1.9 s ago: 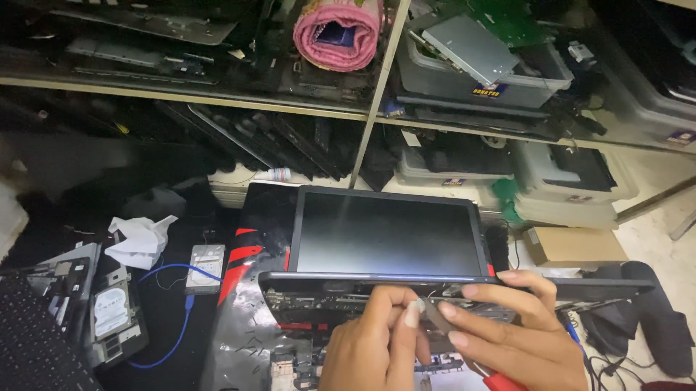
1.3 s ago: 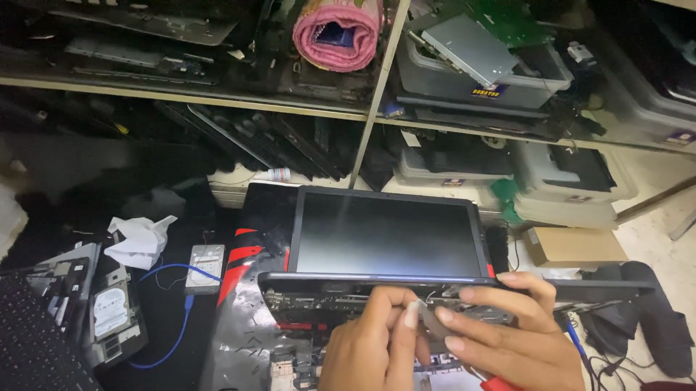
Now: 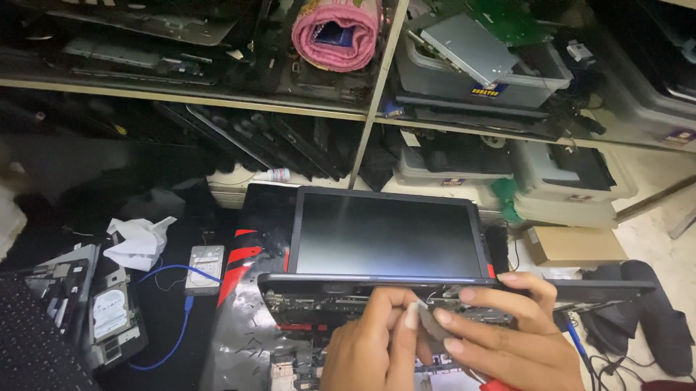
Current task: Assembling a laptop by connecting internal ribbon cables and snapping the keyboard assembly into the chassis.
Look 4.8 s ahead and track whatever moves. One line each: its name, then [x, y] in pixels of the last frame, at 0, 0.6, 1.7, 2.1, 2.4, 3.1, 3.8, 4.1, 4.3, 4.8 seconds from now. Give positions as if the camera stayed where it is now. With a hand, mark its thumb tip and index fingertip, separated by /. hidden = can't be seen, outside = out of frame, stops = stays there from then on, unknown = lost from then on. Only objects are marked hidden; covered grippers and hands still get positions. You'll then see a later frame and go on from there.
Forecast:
red-handled cutter: [494, 386] [499, 383] [497, 384] [501, 381] stops
right hand: [470, 360]/[444, 351] [473, 356]/[449, 344] [482, 383]/[444, 348] [458, 344]/[456, 349] [459, 337]/[460, 331] [459, 335]/[452, 330] [468, 333]/[457, 329] [466, 341]/[456, 334] [466, 336]/[454, 331] [460, 343]/[450, 333]

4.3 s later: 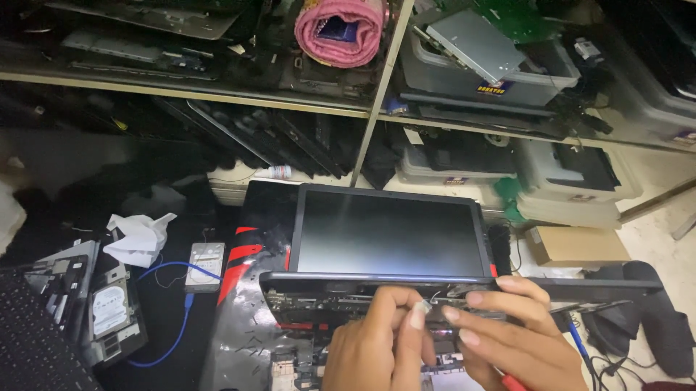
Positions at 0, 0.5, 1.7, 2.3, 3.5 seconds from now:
laptop keyboard assembly with motherboard: [460, 293] [461, 294] [462, 311] stops
red-handled cutter: [511, 382] [508, 383] outside stops
right hand: [469, 340]/[458, 334] [464, 346]/[454, 336] [472, 361]/[447, 341] [465, 361]/[446, 344] [464, 364]/[446, 344]

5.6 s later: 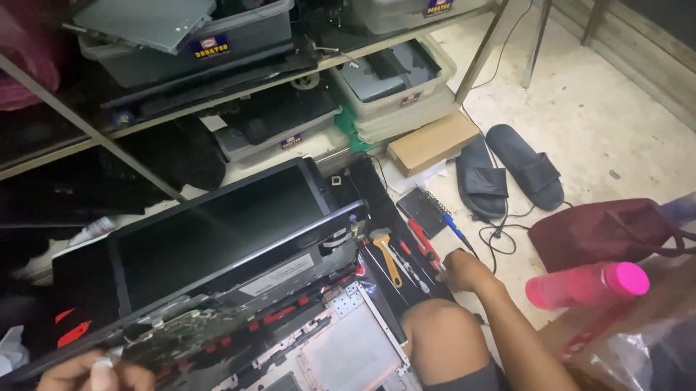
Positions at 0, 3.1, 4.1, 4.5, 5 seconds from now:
right hand: [441, 280]/[454, 282] [392, 260]/[395, 255] outside outside outside

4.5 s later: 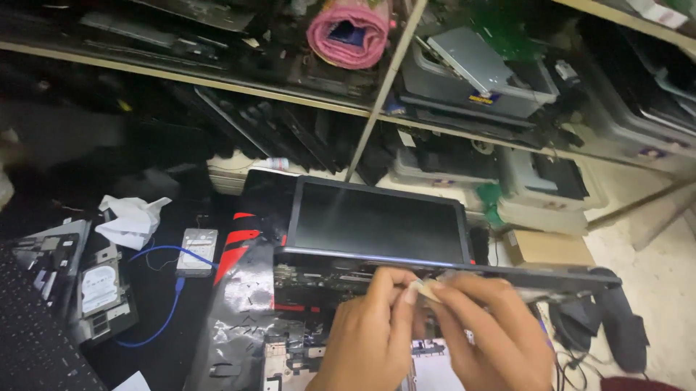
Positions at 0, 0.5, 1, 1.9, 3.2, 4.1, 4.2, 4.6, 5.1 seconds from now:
laptop keyboard assembly with motherboard: [444, 282] [447, 280] [451, 280] [459, 287] [460, 288] [445, 285] [444, 284] stops
white ribbon cable with blue tab: [415, 285] [418, 284] [417, 281] [420, 290] [415, 285] [402, 284] [400, 282] [402, 277] [404, 276]
left hand: [410, 294]/[413, 290] [411, 290]/[412, 292] [410, 290]/[414, 290] [425, 308]/[417, 283] [307, 266]/[293, 212] [391, 278]/[382, 291] stops
right hand: [438, 298]/[437, 284] [445, 296]/[441, 279] [444, 295]/[436, 279] [492, 345]/[491, 345] [481, 307]/[473, 299] [415, 303]/[412, 282] [415, 296]/[414, 281] [419, 289]/[418, 276] [420, 285]/[421, 277]

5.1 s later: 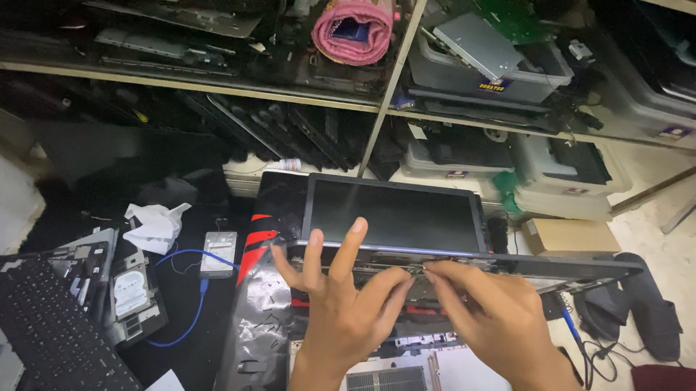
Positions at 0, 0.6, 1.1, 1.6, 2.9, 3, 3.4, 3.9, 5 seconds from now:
left hand: [409, 272]/[400, 284] [408, 272]/[403, 283] [399, 282]/[423, 271] [396, 285]/[421, 271] [390, 294]/[423, 268] stops

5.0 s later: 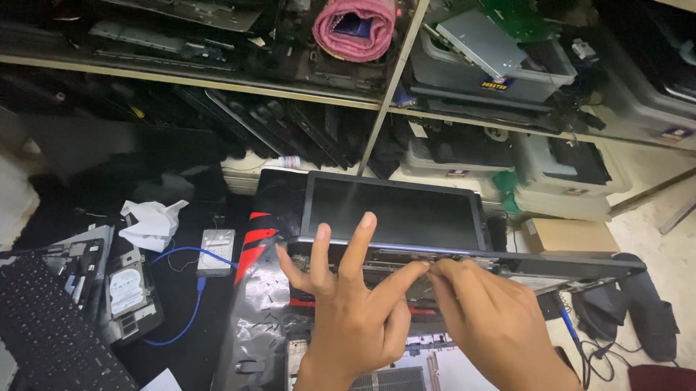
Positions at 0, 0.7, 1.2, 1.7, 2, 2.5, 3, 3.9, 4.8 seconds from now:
left hand: [393, 290]/[427, 268] [389, 291]/[419, 264] [321, 253]/[299, 222] stops
right hand: [437, 275]/[439, 271] [440, 275]/[441, 271] [441, 283]/[443, 274] [453, 287]/[442, 270] [451, 292]/[447, 281] [455, 284]/[445, 275] [447, 285]/[441, 270] [451, 285]/[438, 270] [427, 279]/[434, 273]

